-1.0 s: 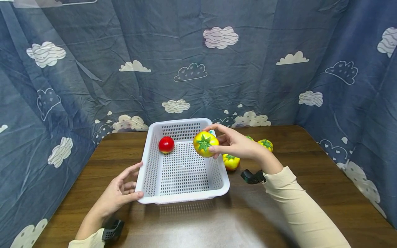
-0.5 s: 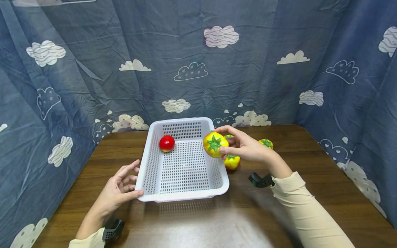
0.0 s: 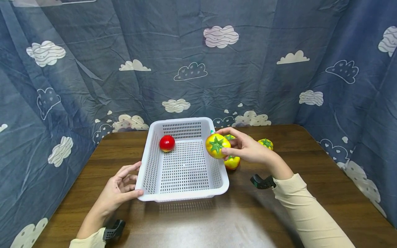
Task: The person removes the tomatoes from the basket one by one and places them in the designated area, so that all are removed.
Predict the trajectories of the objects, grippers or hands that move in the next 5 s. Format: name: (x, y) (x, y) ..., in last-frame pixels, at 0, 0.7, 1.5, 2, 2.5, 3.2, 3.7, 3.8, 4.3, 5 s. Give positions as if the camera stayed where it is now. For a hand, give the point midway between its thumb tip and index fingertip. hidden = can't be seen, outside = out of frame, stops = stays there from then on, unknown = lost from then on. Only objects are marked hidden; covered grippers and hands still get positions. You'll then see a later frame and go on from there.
yellow-red tomato with green stem: (217, 146) (224, 146) (247, 148) (254, 153) (253, 157) (251, 163) stops
right hand: (224, 143) (230, 143) (253, 144) (261, 148) (260, 152) (256, 158) stops

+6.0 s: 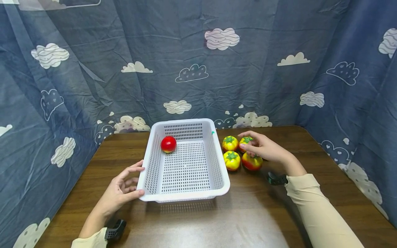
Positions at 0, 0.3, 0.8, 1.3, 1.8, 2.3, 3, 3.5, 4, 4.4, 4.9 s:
right hand: (245, 142) (233, 139) (211, 136) (194, 135) (178, 140) (174, 143) (173, 148) (173, 146) (172, 148) (172, 150) (174, 151)

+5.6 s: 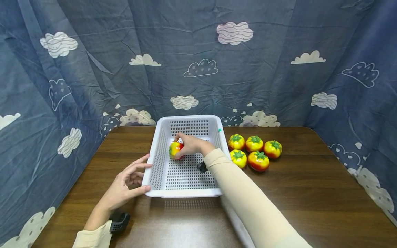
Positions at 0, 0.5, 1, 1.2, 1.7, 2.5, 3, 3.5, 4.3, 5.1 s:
yellow-red tomato with green stem: (176, 150) (177, 155) (181, 149) (181, 147) (189, 145) (202, 149) (211, 150) (218, 149) (229, 146) (244, 147)
right hand: (181, 150) (182, 153) (185, 148) (186, 146) (195, 145) (208, 148) (217, 149) (224, 148) (235, 146) (251, 146)

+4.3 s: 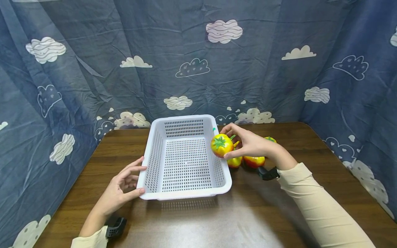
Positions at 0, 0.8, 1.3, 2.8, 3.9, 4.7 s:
yellow-red tomato with green stem: (222, 145) (238, 145) (247, 146) (276, 149) (277, 158) (276, 162)
right hand: (228, 144) (245, 143) (254, 144) (282, 146) (283, 156) (282, 160)

